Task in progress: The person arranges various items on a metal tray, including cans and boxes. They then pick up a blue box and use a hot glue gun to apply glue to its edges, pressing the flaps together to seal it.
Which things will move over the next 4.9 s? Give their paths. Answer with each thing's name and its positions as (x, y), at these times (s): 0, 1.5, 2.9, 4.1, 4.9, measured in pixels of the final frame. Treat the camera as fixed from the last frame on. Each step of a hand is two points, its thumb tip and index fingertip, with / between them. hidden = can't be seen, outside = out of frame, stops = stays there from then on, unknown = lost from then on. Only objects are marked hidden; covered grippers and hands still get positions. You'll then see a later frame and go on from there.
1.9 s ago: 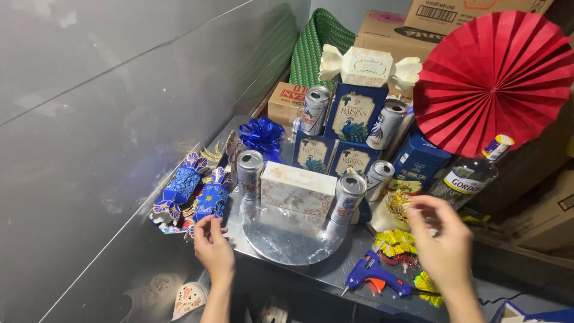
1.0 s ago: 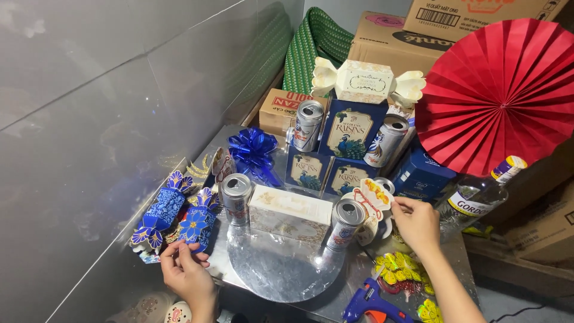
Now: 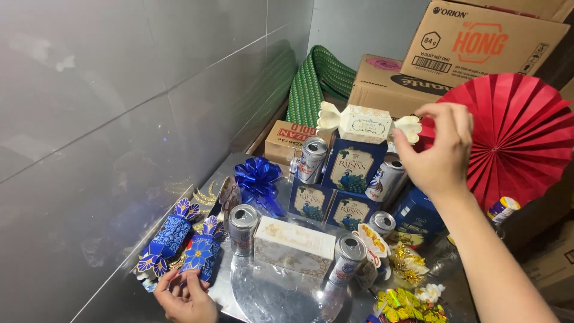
cream candy-shaped gift box: (366, 125) (237, 208) (189, 223) stops
blue raisins box: (353, 167) (353, 167) (353, 167) (313, 143) (296, 136)
silver Tiger beer can: (311, 161) (311, 161) (311, 161) (265, 142) (266, 191)
silver Tiger beer can: (385, 180) (385, 180) (385, 180) (337, 157) (308, 147)
left hand: (189, 272)/(176, 270) (202, 244)/(186, 217) (198, 175)/(183, 163) (270, 141)/(277, 111) (264, 180)/(269, 166)
right hand: (397, 129)/(419, 116) (262, 227)/(239, 193) (363, 176)/(380, 130) (324, 152)/(334, 113) (301, 142)/(312, 116)

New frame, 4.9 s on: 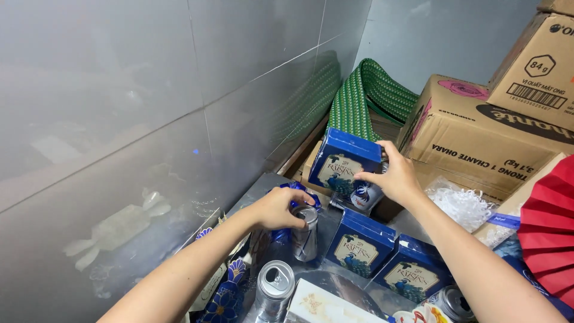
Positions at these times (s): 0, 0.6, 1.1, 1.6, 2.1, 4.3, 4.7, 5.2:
blue raisins box: (344, 164) (336, 206) (340, 212) (337, 240) stops
blue raisins box: (360, 247) (360, 247) (360, 247) (360, 247) (384, 264) outside outside outside
blue raisins box: (413, 275) (413, 275) (413, 275) (413, 275) (413, 275) (427, 247) outside outside
silver Tiger beer can: (305, 233) (291, 224) (289, 226) (284, 252) stops
silver Tiger beer can: (367, 189) (369, 200) (390, 226) hidden hidden (379, 292) stops
left hand: (305, 223)/(313, 204) (296, 222)/(299, 202) (301, 227)/(300, 207) (300, 218)/(303, 193) (281, 280)/(287, 245) outside outside outside
right hand: (354, 178)/(372, 147) (347, 212)/(350, 183) (357, 224)/(352, 201) (372, 221)/(371, 194) (401, 273)/(410, 234) (472, 273)/(459, 225) outside outside

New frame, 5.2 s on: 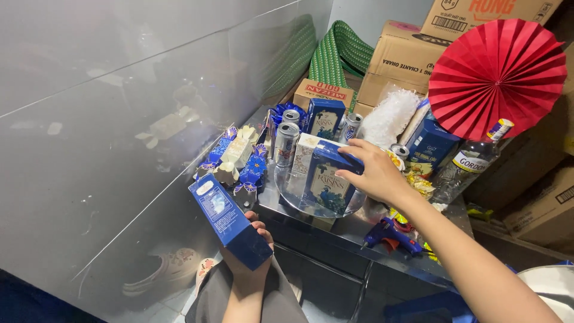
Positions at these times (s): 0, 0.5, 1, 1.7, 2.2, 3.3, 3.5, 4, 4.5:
blue raisins box: (230, 222) (234, 219) (255, 218) (248, 222) (252, 219) (266, 231) (266, 234) (285, 235) (328, 261)
left hand: (220, 238)/(242, 213) (225, 231)/(250, 213) (239, 217)/(266, 209) (252, 224)/(271, 213) (247, 222)/(269, 215) (243, 227)/(265, 219) (241, 229)/(264, 222) (260, 227)/(281, 220) (284, 248)/(278, 219)
right hand: (338, 172)/(339, 150) (407, 243)/(413, 234) (407, 257)/(411, 242) (306, 233)/(317, 223) (260, 247)/(284, 227) (291, 243)/(305, 228) (295, 243)/(312, 234) (305, 254)/(329, 236) (324, 282)/(327, 243)

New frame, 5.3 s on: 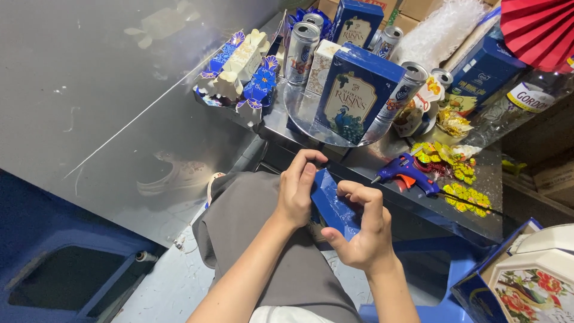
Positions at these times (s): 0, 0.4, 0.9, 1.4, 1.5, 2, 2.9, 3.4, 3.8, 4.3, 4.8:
blue raisins box: (334, 205) (332, 205) (336, 198) (337, 199) (337, 200) (339, 204) (337, 203) (326, 195) (330, 188) (333, 189) (327, 186)
left hand: (311, 164)/(325, 164) (312, 164)/(325, 166) (311, 167)/(320, 161) (312, 171)/(320, 163) (314, 171)/(321, 162) (321, 177)/(325, 164) (308, 168)/(316, 163) (292, 161)/(305, 158) (300, 171)/(303, 159) (306, 175)/(307, 163) (295, 156)/(297, 148)
right hand: (325, 233)/(352, 199) (318, 220)/(349, 206) (329, 211)/(351, 191) (317, 211)/(355, 200) (318, 211)/(351, 194) (349, 200)/(366, 196) (376, 210)/(393, 213) (378, 208)/(374, 203) (340, 220)/(367, 204) (349, 216)/(369, 214) (334, 215)/(347, 184)

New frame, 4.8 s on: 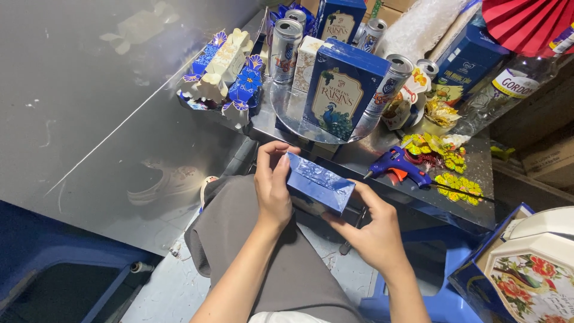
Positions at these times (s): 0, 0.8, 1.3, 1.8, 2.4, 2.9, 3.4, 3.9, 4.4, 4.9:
blue raisins box: (318, 185) (345, 162) (345, 164) (340, 167) (339, 175) (314, 143) (358, 163) (375, 204) (337, 172) (320, 170)
left hand: (284, 157)/(285, 148) (341, 196)/(320, 201) (332, 195)/(317, 204) (339, 198)/(321, 195) (314, 179)/(300, 165) (291, 169)/(277, 142) (317, 196)/(313, 166) (348, 231)/(340, 194) (331, 194)/(309, 153) (298, 168)/(320, 164)
right hand: (327, 214)/(338, 181) (340, 196)/(359, 182) (341, 200)/(356, 185) (337, 200)/(350, 187) (329, 210)/(342, 190) (351, 199)/(380, 169) (347, 203)/(359, 179) (388, 194)/(355, 177) (376, 191)/(368, 169) (322, 205)/(340, 181)

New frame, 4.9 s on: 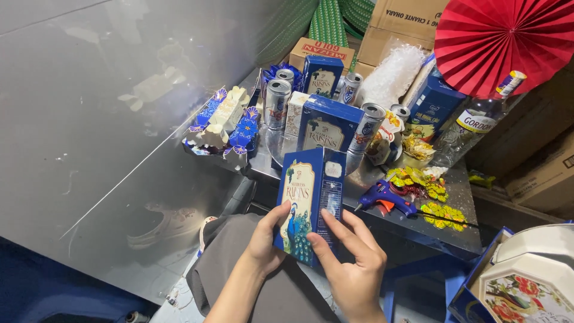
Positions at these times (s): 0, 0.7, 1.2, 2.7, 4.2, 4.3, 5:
blue raisins box: (310, 205) (302, 214) (301, 217) (296, 207) (292, 191) (280, 190) (280, 184)
left hand: (291, 204)/(312, 200) (279, 190)/(313, 197) (276, 190)/(308, 193) (269, 190)/(299, 190) (262, 193)/(273, 187) (251, 194)/(268, 186) (250, 189)/(268, 178)
right hand: (314, 235)/(328, 212) (293, 249)/(310, 231) (315, 237)/(316, 230) (330, 240)/(327, 246) (336, 235)/(335, 237) (344, 232)/(345, 240) (417, 220)/(414, 205)

